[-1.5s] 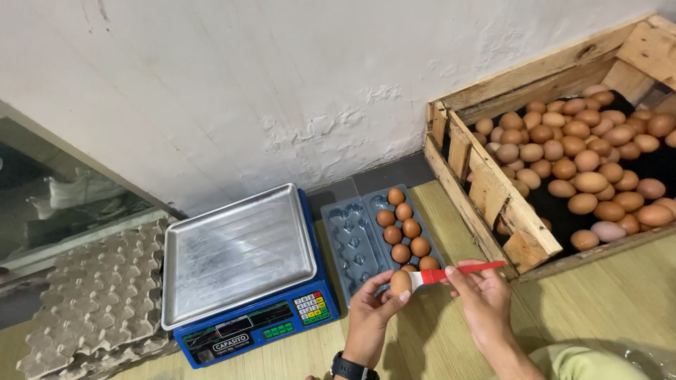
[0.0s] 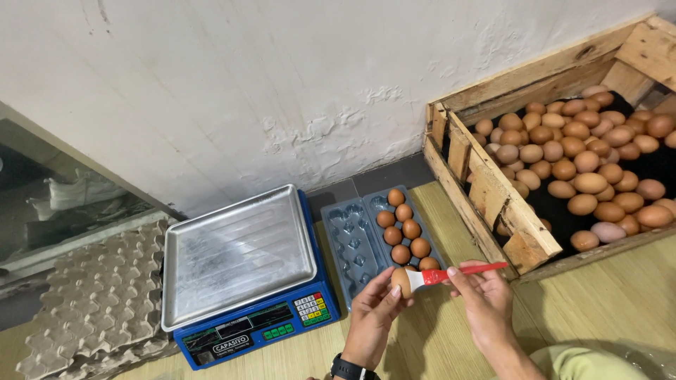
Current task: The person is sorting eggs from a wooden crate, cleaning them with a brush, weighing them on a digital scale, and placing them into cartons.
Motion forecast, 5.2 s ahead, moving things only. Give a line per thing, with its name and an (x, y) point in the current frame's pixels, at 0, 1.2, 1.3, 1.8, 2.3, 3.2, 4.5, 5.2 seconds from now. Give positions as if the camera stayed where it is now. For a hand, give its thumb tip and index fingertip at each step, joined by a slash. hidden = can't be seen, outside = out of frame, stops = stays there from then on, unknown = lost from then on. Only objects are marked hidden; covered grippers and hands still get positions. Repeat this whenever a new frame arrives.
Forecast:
brown egg: (401, 282) (397, 281) (396, 281) (397, 281) (400, 282) (403, 281) (412, 327) (427, 359)
red-handled brush: (452, 273) (456, 272) (452, 274) (451, 274) (449, 274) (452, 272) (464, 307) (480, 330)
left hand: (398, 290)/(395, 267) (399, 288)/(391, 272) (400, 290)/(392, 274) (391, 287)/(390, 269) (407, 293)/(395, 266) (406, 292)/(398, 268) (418, 340)/(412, 312) (438, 377)/(426, 338)
right hand: (451, 274)/(459, 265) (459, 272)/(463, 265) (455, 275)/(459, 267) (449, 274)/(458, 267) (449, 274)/(457, 266) (451, 271)/(460, 265) (463, 306)/(472, 298) (481, 330)/(487, 321)

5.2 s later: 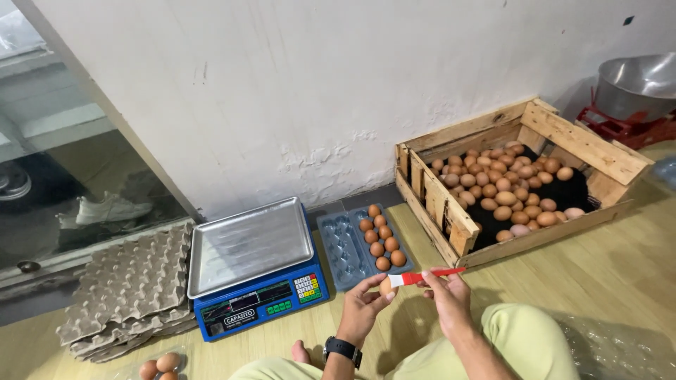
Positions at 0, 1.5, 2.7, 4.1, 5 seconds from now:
brown egg: (388, 287) (365, 250) (361, 253) stops
red-handled brush: (425, 275) (412, 242) (402, 245) stops
left hand: (394, 295)/(388, 277) (364, 251)/(357, 244) (359, 255)/(358, 246) (362, 257)/(362, 246) (356, 256)/(353, 248)
right hand: (424, 274)/(429, 270) (414, 241)/(415, 237) (403, 244)/(407, 239) (399, 245)/(404, 240) (396, 248)/(402, 242)

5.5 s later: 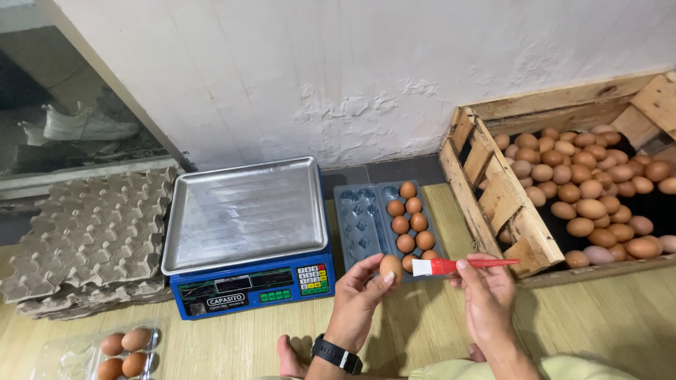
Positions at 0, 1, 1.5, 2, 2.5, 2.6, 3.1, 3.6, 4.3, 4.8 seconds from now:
red-handled brush: (461, 265) (458, 264) (451, 265) (459, 264) (451, 267) (451, 266) (448, 271) (454, 267) (452, 268) (445, 273)
left hand: (391, 277)/(384, 256) (398, 282)/(387, 260) (407, 290)/(396, 263) (398, 281)/(392, 262) (397, 283)/(396, 261) (398, 282)/(395, 262) (398, 283)/(393, 264) (391, 277)/(388, 256) stops
right hand: (461, 265)/(467, 259) (459, 263)/(464, 258) (448, 264)/(457, 258) (459, 264)/(466, 257) (447, 266)/(457, 260) (447, 266)/(457, 260) (446, 271)/(453, 263) (451, 267)/(460, 259) (447, 267)/(458, 260) (443, 276)/(451, 267)

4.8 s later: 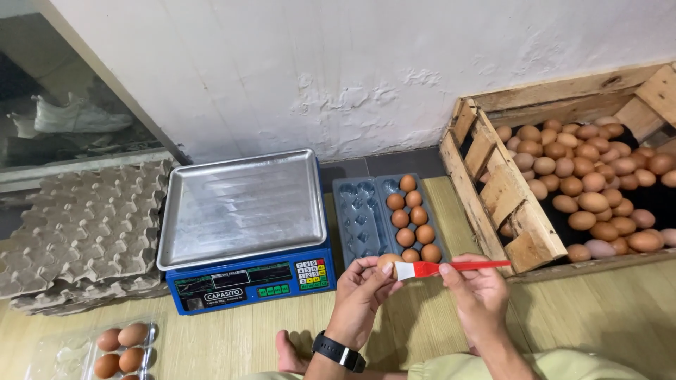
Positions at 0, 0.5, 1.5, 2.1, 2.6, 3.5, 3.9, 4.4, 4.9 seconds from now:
brown egg: (389, 265) (391, 268) (393, 272) (390, 271) (392, 275) (392, 281) (379, 245) (393, 180) (395, 182)
red-handled brush: (447, 267) (448, 265) (449, 265) (449, 264) (454, 261) (464, 256) (458, 244) (450, 237) (447, 238)
left hand: (388, 267)/(383, 262) (384, 266)/(390, 253) (389, 270)/(395, 257) (377, 260)/(390, 261) (379, 259)/(389, 264) (401, 291)/(393, 268) (390, 249)/(379, 230) (391, 177)/(395, 169) (412, 185)/(396, 175)
right hand: (444, 270)/(453, 261) (444, 268)/(453, 258) (443, 266)/(453, 257) (442, 267)/(452, 258) (454, 263)/(460, 254) (460, 255)/(468, 250) (458, 238)/(461, 239) (448, 228)/(450, 232) (453, 225)/(448, 232)

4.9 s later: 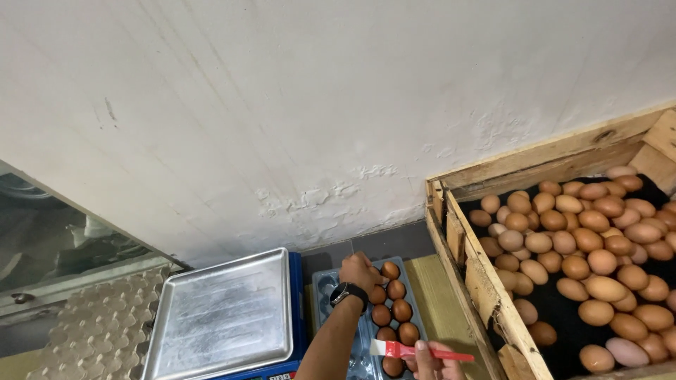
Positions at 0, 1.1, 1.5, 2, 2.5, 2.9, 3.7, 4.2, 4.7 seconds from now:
red-handled brush: (417, 353) (434, 325) (422, 332) (427, 325) (421, 326) (420, 326) (424, 343) (427, 338) (429, 339)
left hand: (386, 280)/(369, 269) outside outside/(313, 377) outside outside (315, 358)/(314, 338) (317, 328)/(315, 311) (304, 326)/(310, 314) (308, 333)/(309, 317)
right hand: (419, 340)/(422, 342) (419, 329)/(417, 319) (410, 333)/(414, 337) (408, 331)/(411, 330) (402, 329)/(402, 330) (402, 330)/(400, 330) (399, 325)/(400, 319) stops

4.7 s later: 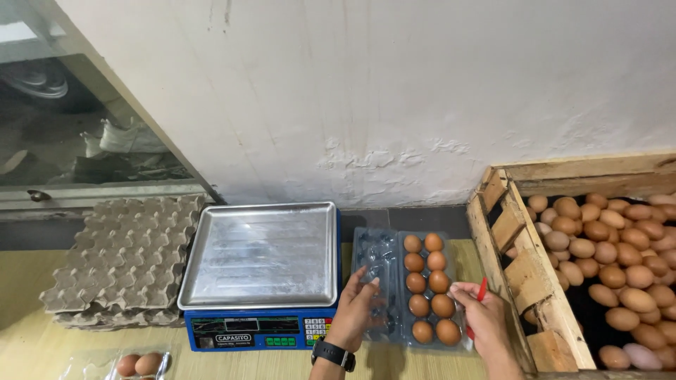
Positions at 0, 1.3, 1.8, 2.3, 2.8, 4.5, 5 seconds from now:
brown egg: (413, 244) (170, 358) outside outside outside outside outside
red-handled brush: (476, 306) outside outside outside outside hidden hidden
clear plastic carton with eggs: (405, 289) outside outside outside outside outside outside
left hand: (376, 279)/(367, 266) outside outside outside outside outside outside
right hand: (452, 289)/(452, 285) outside outside outside outside unknown

